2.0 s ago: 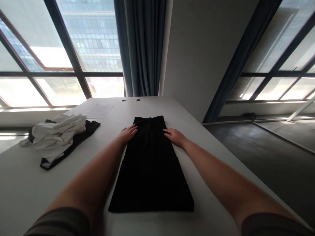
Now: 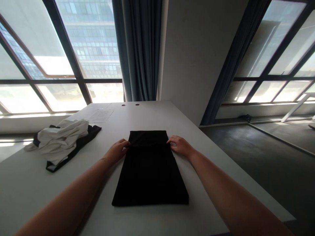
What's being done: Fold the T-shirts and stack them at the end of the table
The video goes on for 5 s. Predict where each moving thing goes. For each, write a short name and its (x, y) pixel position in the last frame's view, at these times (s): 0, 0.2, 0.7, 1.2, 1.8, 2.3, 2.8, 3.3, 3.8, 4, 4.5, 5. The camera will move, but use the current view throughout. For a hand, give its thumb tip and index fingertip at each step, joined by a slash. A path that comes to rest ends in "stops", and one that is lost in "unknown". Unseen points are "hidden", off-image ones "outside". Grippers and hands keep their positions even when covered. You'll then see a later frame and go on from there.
plain black T-shirt: (150, 167) (149, 167) (150, 166) (150, 167) (150, 166) (149, 161) (148, 162) (147, 165) (146, 161) (148, 161) (149, 157) (148, 158)
left hand: (128, 148)/(131, 147) (127, 150)/(131, 148) (136, 149)/(139, 146) (138, 151)/(141, 151) (142, 160)/(146, 156) (136, 196)/(147, 184) (120, 192)/(125, 192) (122, 178)/(121, 178) (123, 145)/(121, 143) (125, 143)/(123, 141) (128, 142)/(128, 140) (129, 144)/(128, 144)
right hand: (171, 146)/(167, 145) (171, 148)/(167, 147) (168, 146)/(163, 147) (165, 149)/(165, 151) (164, 184)/(169, 175) (165, 192)/(160, 184) (174, 190)/(167, 186) (177, 179)/(168, 177) (166, 143)/(166, 140) (165, 141)/(166, 141) (165, 141)/(166, 142) (159, 145)/(157, 141)

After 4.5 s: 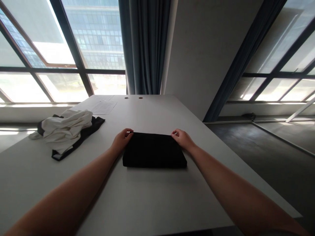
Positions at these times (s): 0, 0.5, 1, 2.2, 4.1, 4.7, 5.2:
plain black T-shirt: (154, 150) (154, 151) (152, 152) (154, 152) (149, 167) (149, 168) (151, 165)
left hand: (133, 134)/(133, 133) (134, 136)/(133, 136) (145, 140)/(146, 140) (138, 139)/(139, 136) (145, 144)/(142, 149) (144, 147)/(143, 149) (138, 143)/(136, 147)
right hand: (171, 135)/(172, 136) (166, 138)/(164, 135) (155, 151)/(154, 140) (170, 138)/(172, 139) (170, 144)/(162, 144) (166, 157)/(158, 151) (169, 152)/(163, 148)

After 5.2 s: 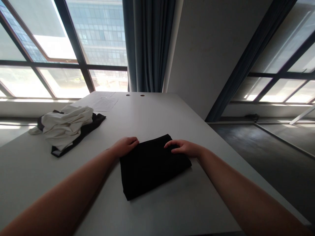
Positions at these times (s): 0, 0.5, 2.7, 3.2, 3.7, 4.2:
plain black T-shirt: (153, 166) (150, 165) (185, 106) stops
left hand: (139, 141)/(137, 146) (121, 134)/(120, 136) (122, 131)/(121, 134) (122, 131)/(121, 134) (122, 131)/(121, 134) (87, 125)/(81, 117)
right hand: (171, 152)/(165, 148) (166, 147)/(161, 144) (187, 111)/(188, 109) (182, 114)/(184, 112) (175, 119)/(179, 117) (174, 126)/(177, 123)

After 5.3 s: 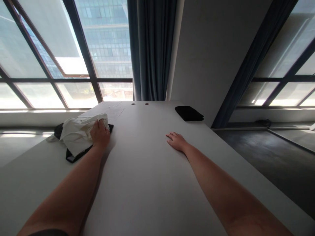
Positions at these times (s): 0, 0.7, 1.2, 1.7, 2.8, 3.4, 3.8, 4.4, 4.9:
white T-shirt: (83, 132) (148, 136) (147, 137) (152, 141) (145, 162) (145, 158) (145, 162) (139, 168) (139, 169)
left hand: (106, 128)/(103, 120) (141, 148)/(144, 135) (140, 147)/(141, 140) (152, 159)/(145, 158) (145, 144)/(146, 143) (124, 130)/(122, 131) (128, 139)/(129, 136) (144, 144)/(146, 141) (145, 145)/(143, 147)
right hand: (168, 140)/(166, 135) (169, 132)/(166, 127) (163, 142)/(161, 136) unknown

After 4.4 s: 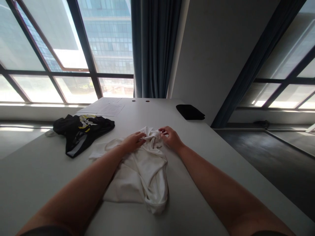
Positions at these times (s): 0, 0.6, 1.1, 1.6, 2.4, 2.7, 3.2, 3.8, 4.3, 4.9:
white T-shirt: (139, 165) (139, 166) (139, 167) (140, 168) (141, 171) (141, 172) (143, 170) (140, 168) (141, 170) (141, 167)
left hand: (145, 141)/(147, 138) (146, 143)/(144, 144) (145, 138)/(148, 137) (130, 125)/(132, 130) (146, 141)/(149, 137) (148, 139)/(146, 146) (146, 141)/(143, 144) (137, 136)/(138, 135) (154, 142)/(154, 139) (142, 131)/(143, 134)
right hand: (159, 135)/(157, 133) (162, 135)/(161, 135) (158, 139)/(158, 136) (162, 136)/(163, 141) (157, 144)/(157, 124) (155, 143)/(151, 131) (164, 135)/(162, 131) (160, 138)/(161, 138) (160, 132)/(158, 135) (164, 132)/(163, 129)

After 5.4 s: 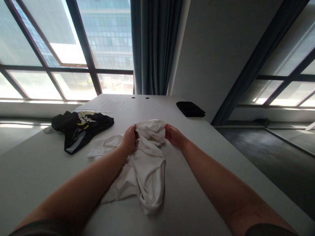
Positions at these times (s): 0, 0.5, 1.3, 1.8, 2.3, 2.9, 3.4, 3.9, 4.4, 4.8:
white T-shirt: (140, 163) (139, 162) (136, 158) (137, 159) (135, 153) (137, 154) (137, 154) (138, 151) stops
left hand: (137, 125)/(137, 129) (148, 134)/(148, 125) (142, 132)/(144, 132) (143, 135)/(145, 132) (137, 134)/(133, 128) stops
right hand: (163, 127)/(160, 128) (158, 131)/(156, 131) (151, 143)/(148, 139) (153, 138)/(151, 136) (160, 130)/(159, 132) (171, 126)/(171, 124) (156, 140)/(157, 138) (164, 135)/(165, 134) (195, 125)/(193, 121) (158, 138)/(156, 133)

